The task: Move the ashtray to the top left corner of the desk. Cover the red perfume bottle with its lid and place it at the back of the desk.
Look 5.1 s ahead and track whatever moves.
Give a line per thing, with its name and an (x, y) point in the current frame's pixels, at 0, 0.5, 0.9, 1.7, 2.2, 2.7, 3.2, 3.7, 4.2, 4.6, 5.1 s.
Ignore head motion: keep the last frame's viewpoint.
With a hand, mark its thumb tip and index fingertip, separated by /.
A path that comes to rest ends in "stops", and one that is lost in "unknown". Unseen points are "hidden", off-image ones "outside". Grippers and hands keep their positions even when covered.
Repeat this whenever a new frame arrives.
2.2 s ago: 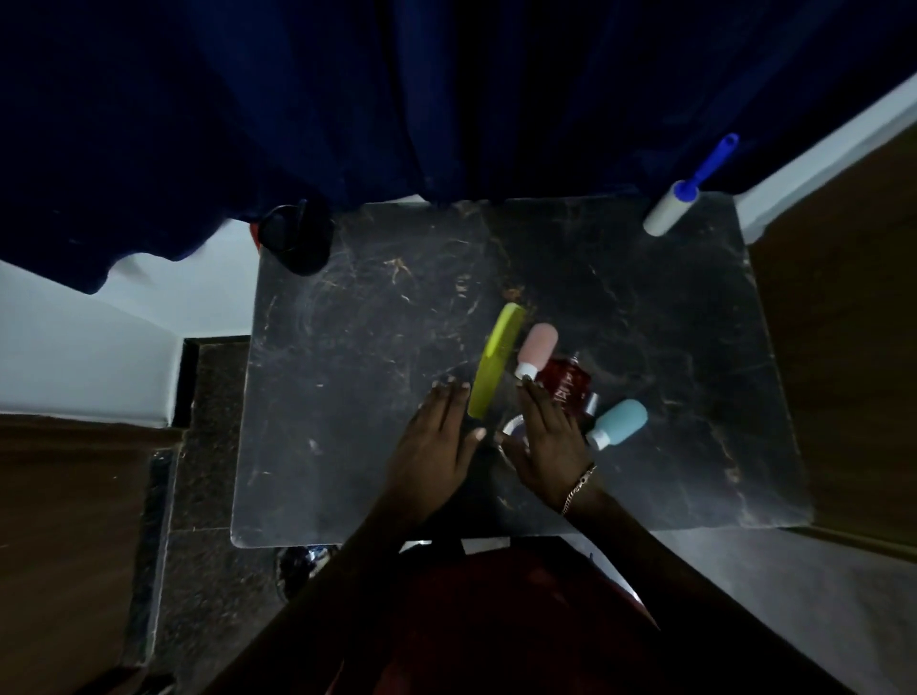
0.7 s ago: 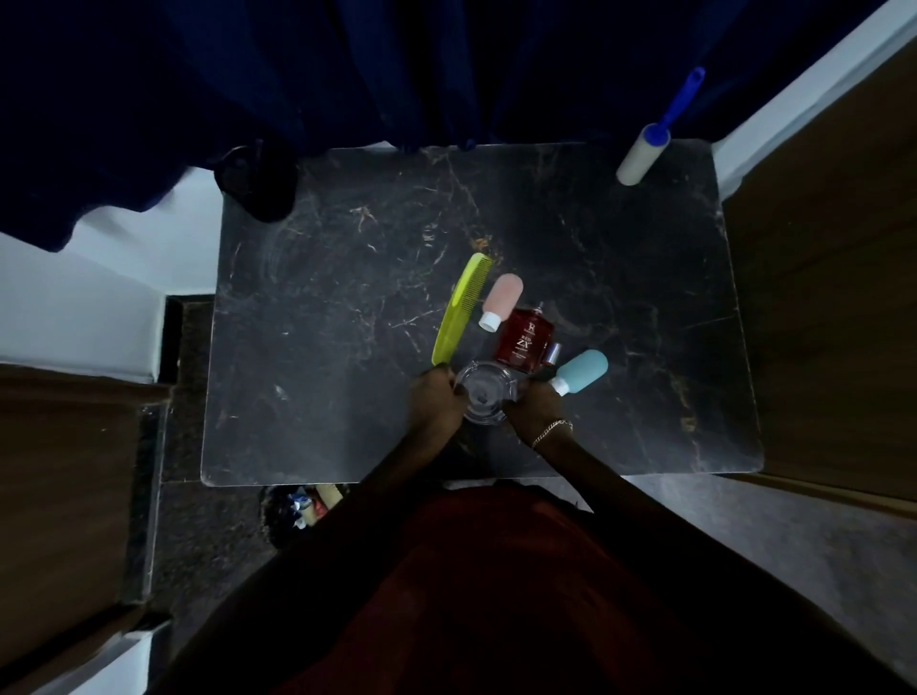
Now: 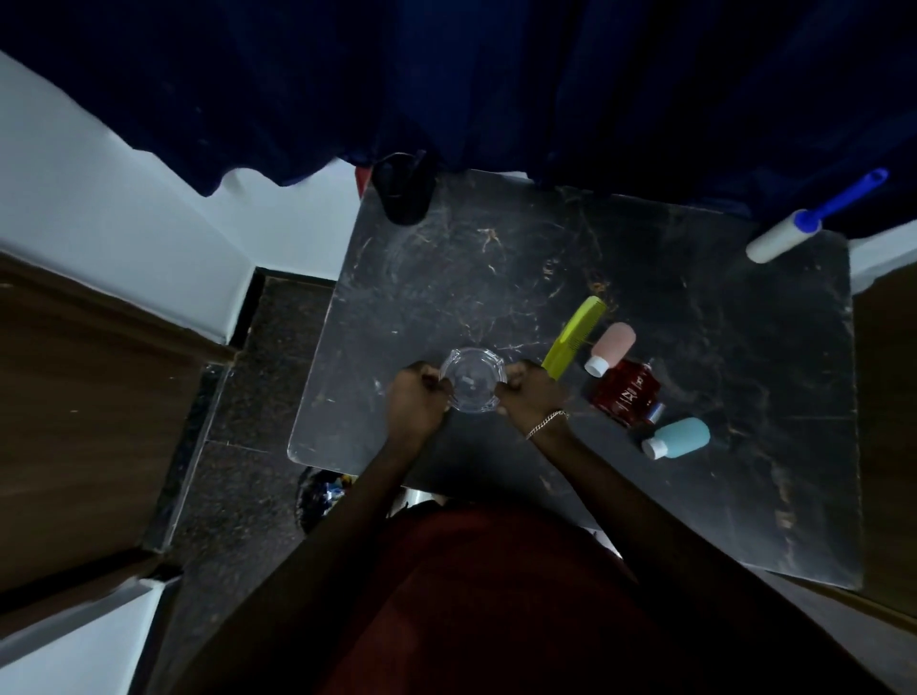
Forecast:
clear glass ashtray: (473, 380) (415, 312) (402, 273) (395, 263) stops
red perfume bottle: (626, 393) (626, 393) (626, 393) (626, 393) (626, 393) (626, 393) (626, 393) (626, 393) (629, 392) (630, 395) (608, 399)
left hand: (445, 384)/(444, 388) (384, 320)/(384, 318) (374, 276)/(371, 276) (368, 270)/(369, 269) (370, 263)/(368, 268) (390, 299)/(375, 271) (514, 368)/(507, 328) (622, 404)/(589, 396) (629, 403)/(617, 408) (630, 409)/(620, 410) (615, 419)/(605, 402)
right hand: (499, 389)/(501, 381) (436, 313)/(435, 307) (419, 270)/(415, 264) (413, 259)/(413, 254) (403, 257)/(412, 252) (425, 301)/(446, 269) (545, 382)/(569, 346) (660, 385)/(667, 363) (652, 390)/(652, 399) (659, 403)/(656, 388) (667, 410)/(655, 380)

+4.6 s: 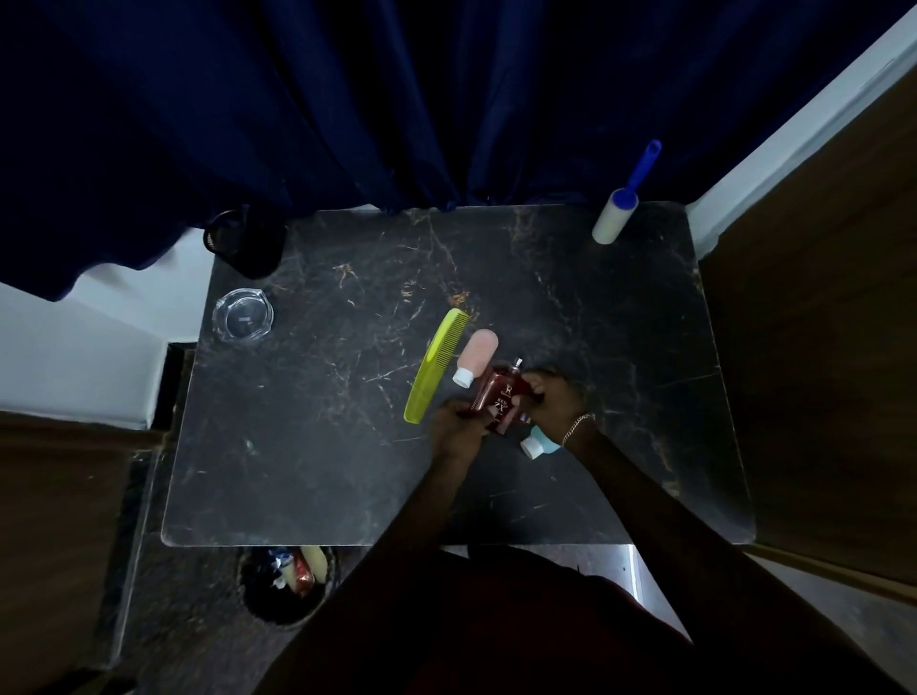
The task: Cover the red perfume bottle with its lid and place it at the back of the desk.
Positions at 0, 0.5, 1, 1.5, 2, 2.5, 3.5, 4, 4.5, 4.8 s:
red perfume bottle: (500, 398) (474, 408) (431, 413) (424, 414) (416, 417) (416, 416) (443, 420) (442, 424) (448, 426) (457, 418)
silver perfume cap: (526, 416) (508, 401) (473, 390) (464, 393) (464, 403) (478, 358) (447, 338) (447, 331) (456, 335) (462, 330)
left hand: (494, 414)/(487, 417) (477, 428)/(465, 413) (434, 432)/(421, 412) (428, 433)/(415, 412) (417, 436)/(403, 417) (418, 435)/(408, 414) (414, 415)/(438, 407) (406, 412)/(435, 407) (412, 413)/(441, 406) (423, 407)/(452, 403)
right hand: (522, 402)/(521, 387) (526, 408)/(512, 380) (469, 405)/(482, 379) (477, 399)/(485, 403) (466, 413)/(463, 383) (472, 373)/(472, 353) (459, 327)/(447, 312) (459, 337)/(455, 315) (464, 347)/(454, 303) (471, 331)/(459, 298)

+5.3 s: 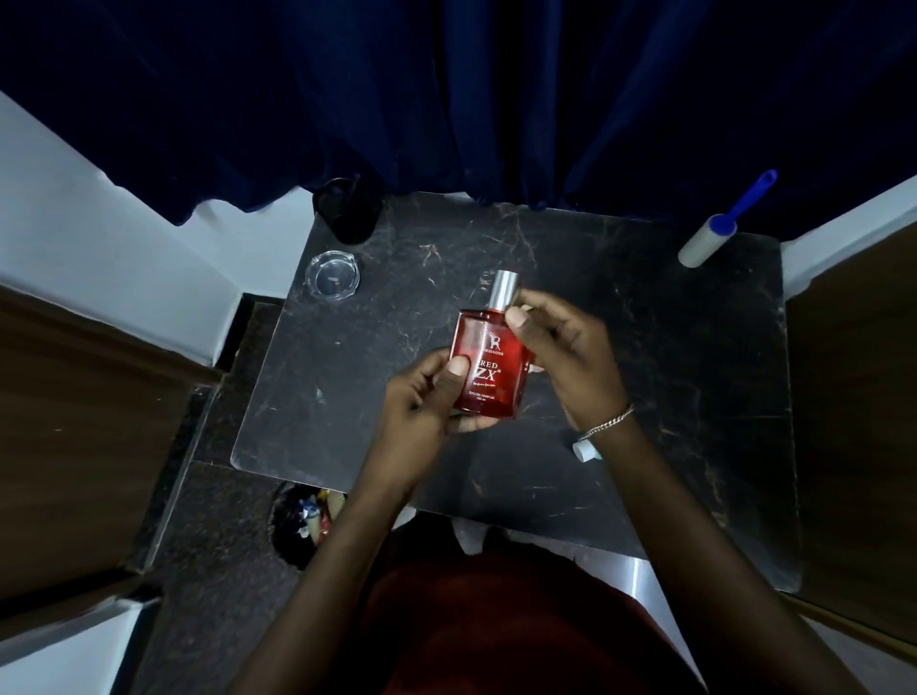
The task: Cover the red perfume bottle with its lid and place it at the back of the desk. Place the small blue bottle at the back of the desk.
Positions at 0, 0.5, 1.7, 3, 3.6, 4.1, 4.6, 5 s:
red perfume bottle: (487, 364) (426, 275) (413, 218) stops
silver perfume cap: (503, 291) (432, 230) (411, 189) stops
small blue bottle: (589, 449) (589, 449) (589, 449) (589, 449) (589, 449) (601, 441) (613, 434) (590, 401)
left hand: (459, 354)/(480, 350) (406, 278)/(415, 263) (396, 222)/(401, 210) (398, 230)/(375, 205) (430, 359)/(413, 310) (517, 406)/(503, 352) (597, 450)/(586, 425) (576, 432)/(569, 412)
right hand: (511, 315)/(504, 292) (422, 271)/(426, 251) (414, 215)/(415, 201) (415, 240)/(436, 186) (462, 362)/(493, 305) (552, 406)/(594, 374) (606, 441)/(634, 436) (582, 421)/(593, 411)

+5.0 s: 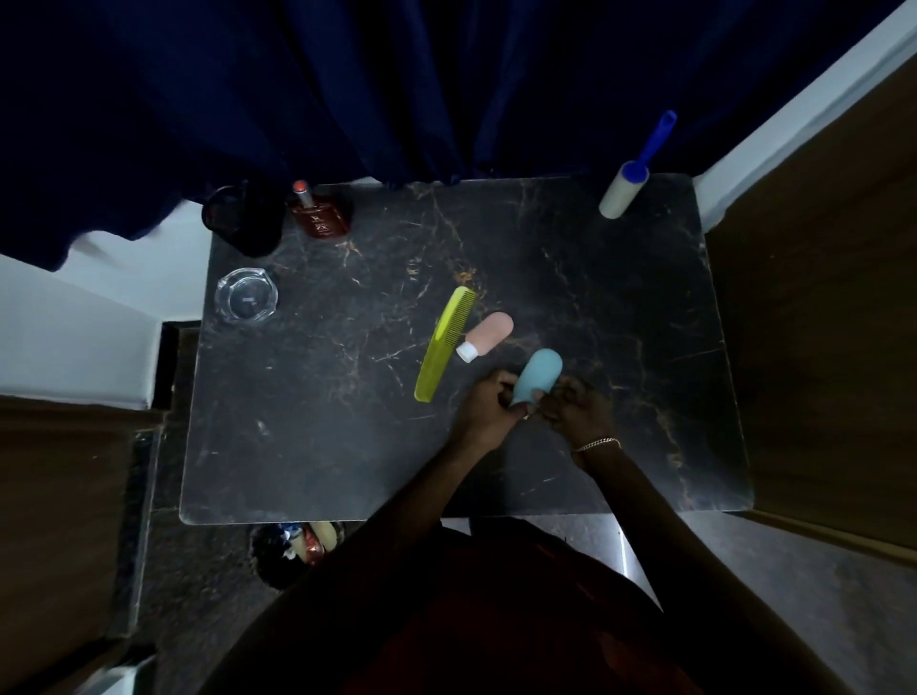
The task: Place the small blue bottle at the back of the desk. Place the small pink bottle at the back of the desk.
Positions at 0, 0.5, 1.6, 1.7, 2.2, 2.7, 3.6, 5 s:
small blue bottle: (537, 377) (374, 291) (317, 269) stops
small pink bottle: (486, 335) (486, 335) (486, 335) (486, 335) (486, 335) (486, 335) (496, 329) (310, 311)
left hand: (530, 410)/(519, 391) (375, 315)/(369, 295) (304, 286)/(304, 270) (305, 288)/(303, 271) (306, 292)/(282, 255) (395, 358)/(375, 307) (492, 352)/(483, 326) (304, 327)/(295, 307)
right hand: (533, 398)/(542, 386) (390, 314)/(394, 288) (333, 277)/(330, 258) (335, 280)/(331, 258) (333, 300)/(344, 251) (427, 361)/(448, 309) (510, 337)/(514, 311) (321, 317)/(315, 303)

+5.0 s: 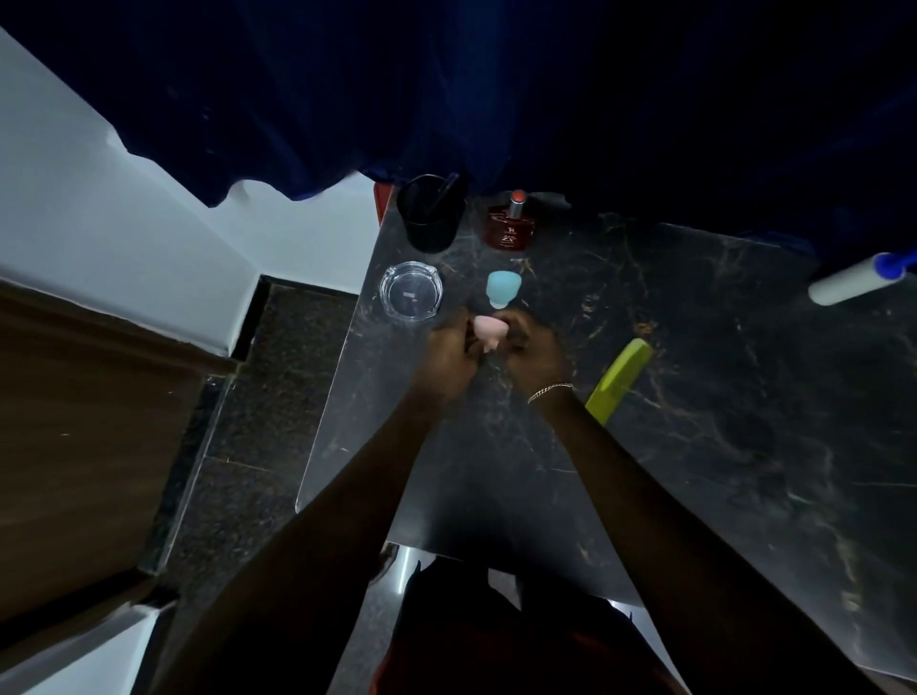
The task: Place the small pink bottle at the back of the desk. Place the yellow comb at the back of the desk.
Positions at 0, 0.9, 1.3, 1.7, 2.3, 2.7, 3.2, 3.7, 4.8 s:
yellow comb: (613, 388) (613, 388) (613, 388) (613, 388) (624, 384) (621, 385) (641, 365) (623, 339) (559, 295)
left hand: (478, 345)/(472, 321) (475, 356)/(464, 321) (524, 403)/(503, 334) (596, 422)/(576, 362) (610, 438)/(587, 389) (604, 429)/(592, 402) (598, 392)/(616, 399) (597, 341)/(613, 365) (565, 341)/(541, 320)
right hand: (503, 341)/(497, 324) (507, 365)/(523, 324) (552, 404)/(589, 350) (615, 396)/(650, 342) (639, 371)/(644, 330) (642, 362)/(643, 341) (674, 335)/(678, 321) (627, 293)/(631, 286) (562, 283)/(578, 278)

